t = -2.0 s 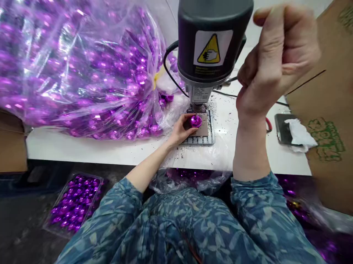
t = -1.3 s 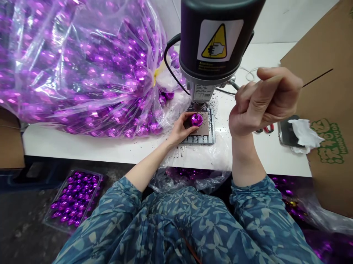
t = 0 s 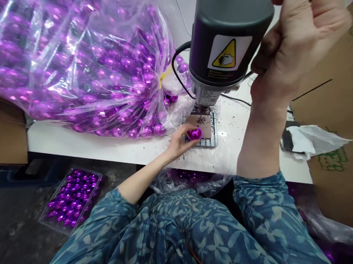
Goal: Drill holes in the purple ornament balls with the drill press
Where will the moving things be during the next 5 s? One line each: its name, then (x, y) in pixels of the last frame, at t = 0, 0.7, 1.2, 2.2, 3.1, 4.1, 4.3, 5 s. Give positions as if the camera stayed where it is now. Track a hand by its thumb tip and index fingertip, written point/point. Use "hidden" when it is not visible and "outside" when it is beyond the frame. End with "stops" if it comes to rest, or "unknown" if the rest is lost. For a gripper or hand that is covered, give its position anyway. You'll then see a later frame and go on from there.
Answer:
drill press feed lever: (248, 75) (249, 74) (247, 76) (246, 78) (244, 82) (239, 94) (238, 94) (245, 79)
purple ornament ball: hidden hidden (175, 108) (192, 120) (199, 123) stops
left hand: (200, 142)/(198, 131) (178, 97)/(182, 95) (168, 101)/(175, 99) (192, 121)/(186, 116) (202, 130)/(197, 117) (202, 130)/(197, 117) (202, 130)/(198, 117) (202, 132)/(195, 120)
right hand: outside/(279, 3) outside outside/(279, 4) outside/(301, 33) outside/(283, 34) (272, 95)/(257, 88) (265, 104)/(253, 95) outside/(280, 5)

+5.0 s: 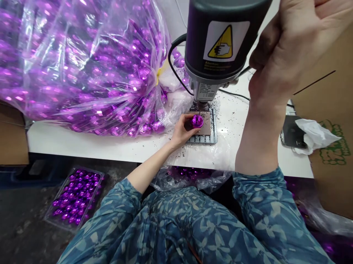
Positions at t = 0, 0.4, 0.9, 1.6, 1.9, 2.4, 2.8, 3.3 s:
drill press feed lever: (244, 71) (246, 70) (246, 69) (246, 68) (245, 70) (243, 73) (243, 74) (241, 81)
purple ornament ball: hidden hidden hidden (179, 112) (182, 116) (192, 116) (199, 120) (199, 120)
left hand: (201, 128)/(194, 117) (190, 179)/(199, 171) (175, 96)/(175, 96) (170, 105)/(174, 105) (176, 107)/(179, 111) (194, 117)/(187, 112) (201, 125)/(196, 115) (202, 126)/(197, 115)
right hand: outside outside outside outside outside outside outside (299, 30)/(267, 33)

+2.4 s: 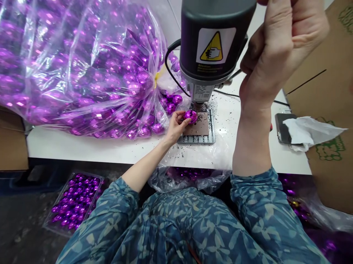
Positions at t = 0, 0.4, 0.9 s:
drill press feed lever: (236, 74) (236, 75) (232, 82)
purple ornament ball: (190, 117) (197, 120) (197, 121)
left hand: (192, 118)/(185, 113) (199, 126)/(194, 116) (200, 126)/(195, 116)
right hand: outside outside/(263, 8) (279, 35)/(254, 38)

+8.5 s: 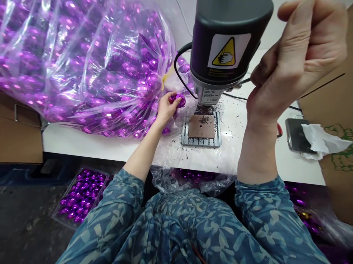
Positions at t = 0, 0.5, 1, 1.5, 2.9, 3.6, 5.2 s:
drill press feed lever: (245, 81) (245, 82) (245, 83) hidden (243, 92) (246, 79) (245, 83)
purple ornament ball: hidden (193, 118) (199, 119) (202, 122) (203, 123) hidden hidden
purple ornament ball: (174, 110) (174, 110) (174, 110) (174, 110) (174, 110) hidden (198, 120)

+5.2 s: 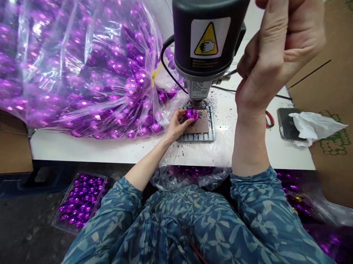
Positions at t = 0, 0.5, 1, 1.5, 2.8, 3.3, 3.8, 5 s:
drill press feed lever: (232, 73) (231, 74) (229, 79) (230, 84) (235, 65) (234, 66) (233, 68) (232, 71)
purple ornament ball: (172, 92) (172, 92) (172, 92) (172, 92) (172, 92) (169, 98) (186, 118) (195, 117)
left hand: (194, 118)/(187, 112) (199, 125)/(194, 112) (200, 125)/(193, 112) (200, 125)/(192, 114) (176, 99)/(176, 94) (174, 104)/(172, 90) (188, 115)/(187, 113) (199, 123)/(194, 111)
right hand: outside outside/(253, 3) (266, 57)/(247, 51) (253, 91)/(242, 82) outside outside outside outside/(251, 2)

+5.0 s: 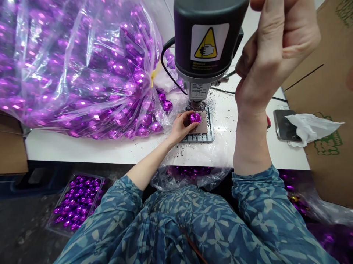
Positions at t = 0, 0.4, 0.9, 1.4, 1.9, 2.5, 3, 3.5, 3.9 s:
drill press feed lever: (231, 74) (228, 82) (228, 85) (230, 76) (234, 67) (234, 66) (232, 67) stops
purple ornament ball: (195, 118) (195, 118) (195, 117) (194, 119) (187, 151) hidden hidden hidden hidden
purple ornament ball: (167, 106) (167, 106) (167, 106) (167, 106) (167, 106) (169, 103) (173, 109) (187, 118) (192, 117)
left hand: (198, 123)/(194, 112) (197, 123)/(194, 113) (197, 123)/(193, 113) (197, 123)/(194, 114) (197, 156)/(199, 145) (174, 109)/(173, 102) (165, 103)/(175, 105) (191, 119)/(187, 114) (195, 124)/(190, 112)
right hand: outside/(249, 10) (268, 64)/(247, 58) (250, 93)/(240, 86) (278, 0)/(253, 14) outside outside outside outside/(263, 3) outside/(265, 3)

